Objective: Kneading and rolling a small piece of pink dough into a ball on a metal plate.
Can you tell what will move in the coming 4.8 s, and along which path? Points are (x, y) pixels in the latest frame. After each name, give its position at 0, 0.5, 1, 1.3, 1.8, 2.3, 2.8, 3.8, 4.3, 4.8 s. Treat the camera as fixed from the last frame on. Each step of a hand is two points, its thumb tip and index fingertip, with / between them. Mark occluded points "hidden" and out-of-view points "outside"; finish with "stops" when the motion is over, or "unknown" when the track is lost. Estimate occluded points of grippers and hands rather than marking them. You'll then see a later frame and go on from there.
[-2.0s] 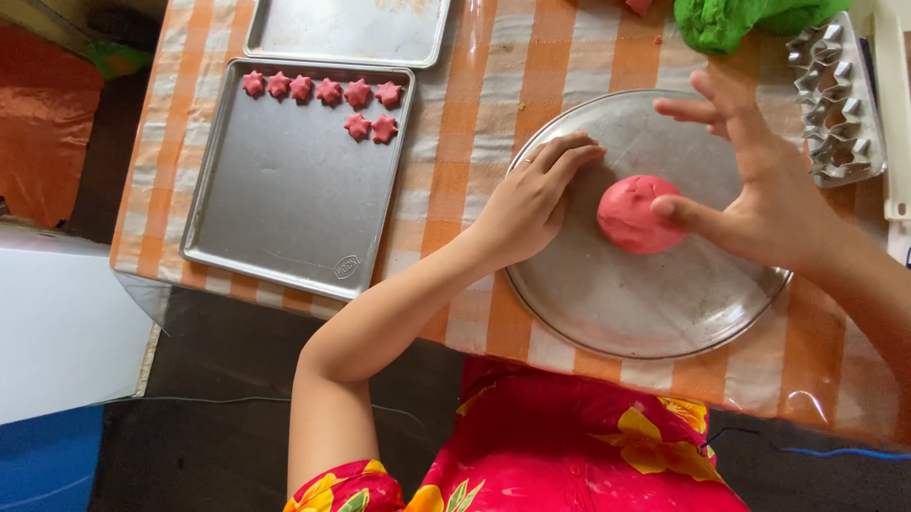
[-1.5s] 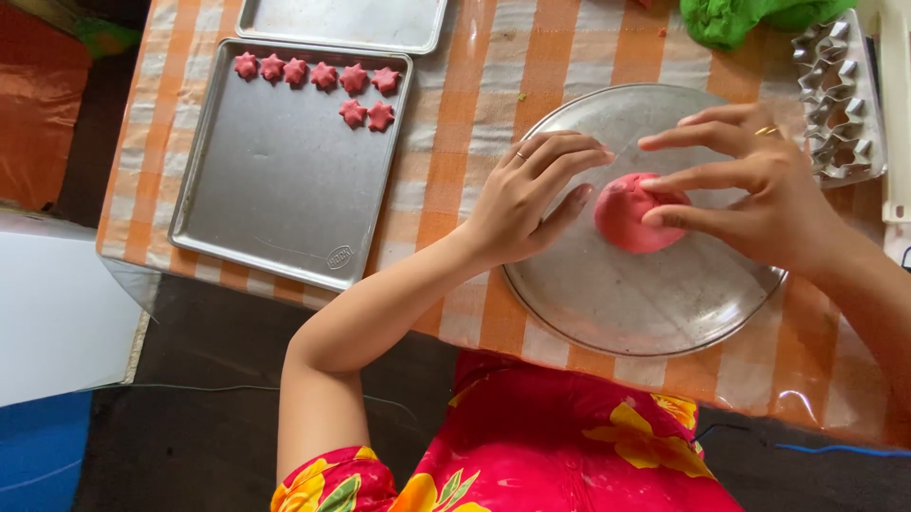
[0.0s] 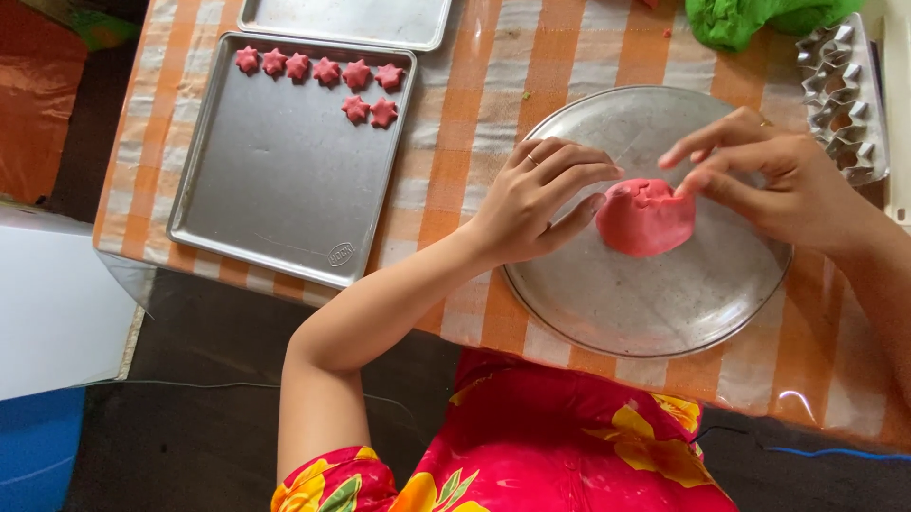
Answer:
small piece of pink dough: (645, 216) (644, 219) (646, 224) (652, 221) (645, 219) (647, 235) (634, 207) stops
left hand: (600, 195)/(617, 177) (602, 193)/(618, 177) (602, 202)/(623, 177) (629, 249)/(661, 196) (618, 217)/(617, 184) (632, 238)/(629, 211) (636, 233)/(622, 198) (622, 231)/(605, 223) (599, 213)/(604, 204) (610, 240)/(612, 206)
right hand: (696, 184)/(676, 187) (652, 210)/(644, 198) (692, 165)/(652, 157) (691, 157)/(652, 155) (659, 195)/(647, 164) (641, 255)/(654, 219) (649, 228)/(655, 201) (644, 225)/(644, 219) (620, 251)/(624, 213) (673, 252)/(676, 169)

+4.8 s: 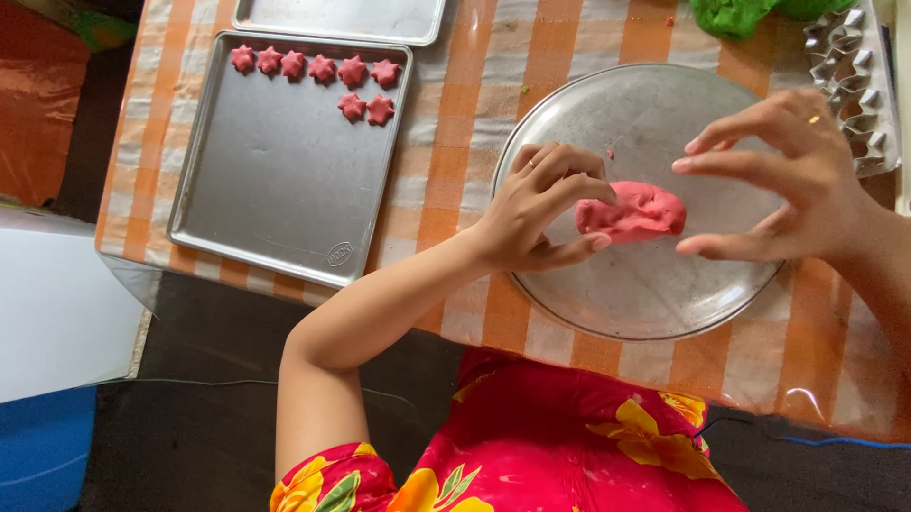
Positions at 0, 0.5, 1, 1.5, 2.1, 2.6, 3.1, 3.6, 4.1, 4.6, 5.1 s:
left hand: (608, 238)/(609, 204) (604, 222)/(610, 201) (604, 221)/(612, 202) (608, 228)/(614, 203) (598, 212)/(611, 172) (608, 190)/(621, 162) (606, 229)/(644, 209) (640, 254)/(615, 226) (615, 208)/(611, 170) (603, 202)/(621, 173) (607, 200)/(617, 198)
right hand: (673, 250)/(675, 165) (675, 214)/(657, 212) (664, 231)/(657, 219) (649, 202)/(660, 178) (635, 251)/(664, 223) (769, 136)/(724, 129) (730, 147)/(709, 137) (642, 229)/(637, 221) (648, 185)/(635, 176) (681, 219)/(680, 178) (670, 203)/(665, 207)

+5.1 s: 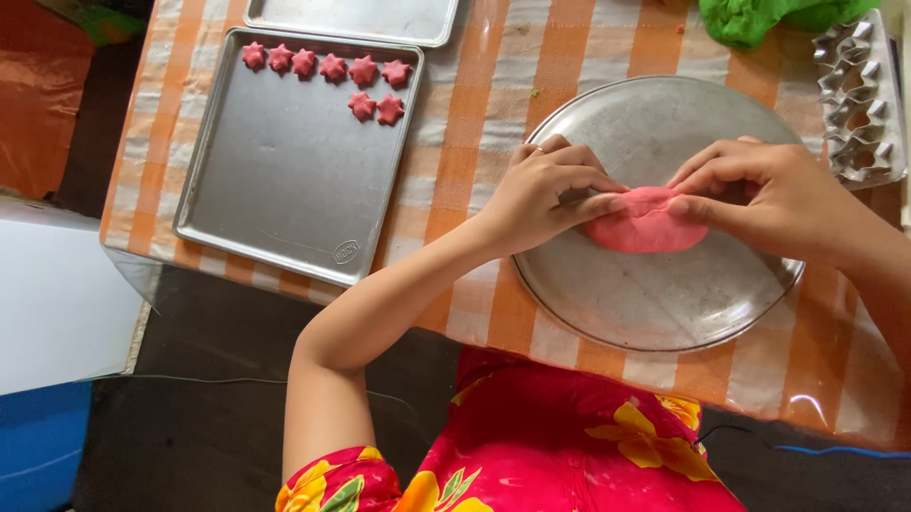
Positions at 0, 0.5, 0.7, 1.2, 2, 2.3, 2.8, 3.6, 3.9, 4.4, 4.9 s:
left hand: (615, 201)/(623, 200) (629, 248)/(642, 195) (638, 241)/(648, 197) (636, 257)/(641, 185) (614, 238)/(638, 183) (608, 231)/(642, 179) (641, 253)/(633, 219) (609, 237)/(618, 188) (609, 237)/(620, 190) (612, 237)/(626, 193) (626, 243)/(637, 226)
right hand: (676, 206)/(671, 210) (703, 221)/(697, 236) (684, 248)/(701, 208) (673, 230)/(678, 203) (634, 235)/(635, 208) (619, 236)/(619, 217) (695, 256)/(685, 202) (694, 243)/(683, 229) (668, 231)/(668, 226) (668, 233)/(663, 212) (684, 203)/(682, 210)

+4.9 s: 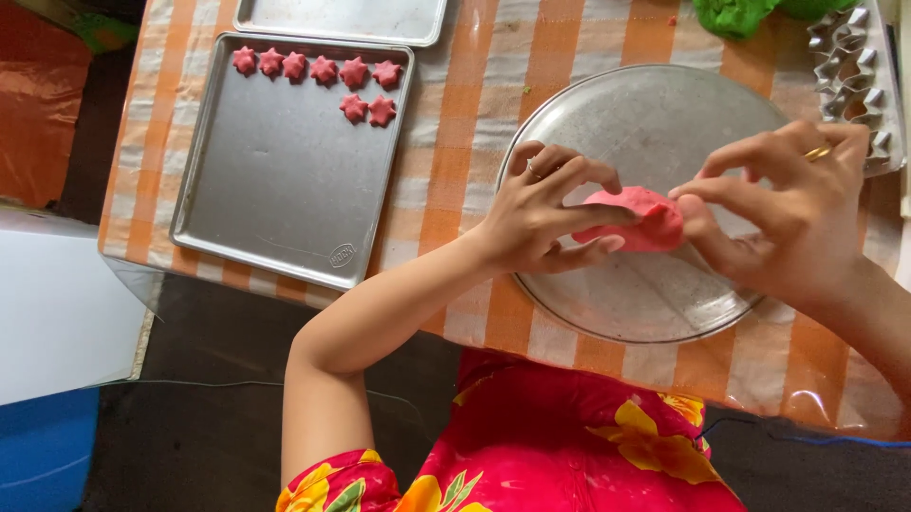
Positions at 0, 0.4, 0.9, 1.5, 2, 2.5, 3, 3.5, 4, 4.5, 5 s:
small piece of pink dough: (631, 219) (629, 218) (632, 217) (636, 217) (635, 220) (644, 221) (676, 191) (645, 197) (704, 198) (700, 188) (696, 179)
left hand: (623, 237)/(635, 220) (616, 239)/(629, 209) (616, 210)/(614, 149) (609, 218)/(617, 140) (623, 262)/(629, 165) (629, 252)/(632, 176) (631, 273)/(635, 140) (628, 265)/(618, 145) (636, 270)/(604, 120) (618, 252)/(615, 124) (631, 276)/(608, 124)
right hand: (682, 196)/(680, 202) (662, 220)/(651, 214) (635, 259)/(621, 220) (643, 255)/(641, 222) (645, 268)/(661, 178) (641, 260)/(668, 197) (683, 209)/(685, 143) (597, 154)/(577, 103) (704, 188)/(679, 135) (568, 238)/(576, 159) (672, 124)/(654, 94)

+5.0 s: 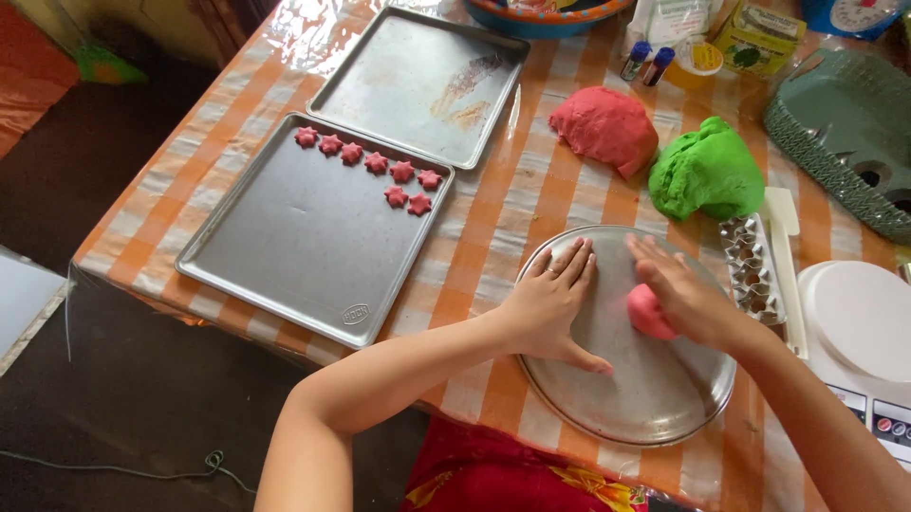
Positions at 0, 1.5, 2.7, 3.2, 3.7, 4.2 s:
small piece of pink dough: (652, 310) (638, 352) (640, 318) (628, 358) (595, 329) (669, 317)
left hand: (608, 376)/(593, 258) (597, 380)/(586, 253) (594, 388)/(587, 256) (590, 381)/(585, 253) (583, 358)/(588, 255) (596, 382)/(586, 252)
right hand: (639, 267)/(621, 245) (619, 416)/(659, 340) (632, 313)/(620, 283) (609, 388)/(618, 335) (572, 332)/(576, 283) (687, 314)/(673, 282)

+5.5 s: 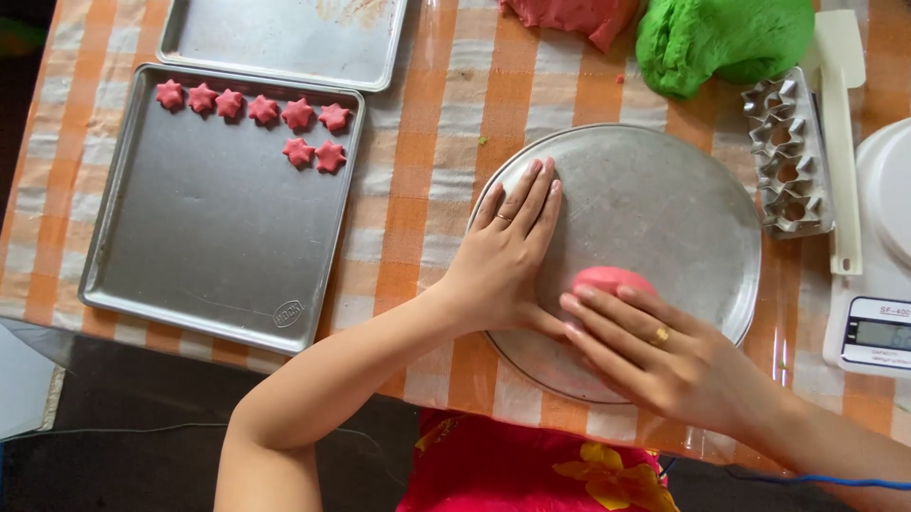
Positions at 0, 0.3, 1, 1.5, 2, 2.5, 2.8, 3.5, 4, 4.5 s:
small piece of pink dough: (613, 289) (673, 248) (676, 262) (579, 295) (651, 256) (642, 313) (640, 265) (639, 347) (631, 283) (606, 295)
left hand: (581, 340)/(558, 186) (586, 349)/(557, 181) (586, 350)/(557, 181) (584, 331)/(559, 184) (593, 348)/(557, 179) (594, 348)/(557, 181) (593, 345)/(559, 182) (598, 355)/(569, 188) (595, 350)/(569, 189) (593, 346)/(570, 189)
right hand: (602, 349)/(567, 320) (697, 247)/(665, 191) (700, 263)/(680, 219) (558, 337)/(550, 281) (649, 215)/(626, 185) (650, 353)/(646, 292) (639, 250)/(612, 197) (611, 379)/(624, 301) (633, 336)/(638, 250) (580, 294)/(564, 268)

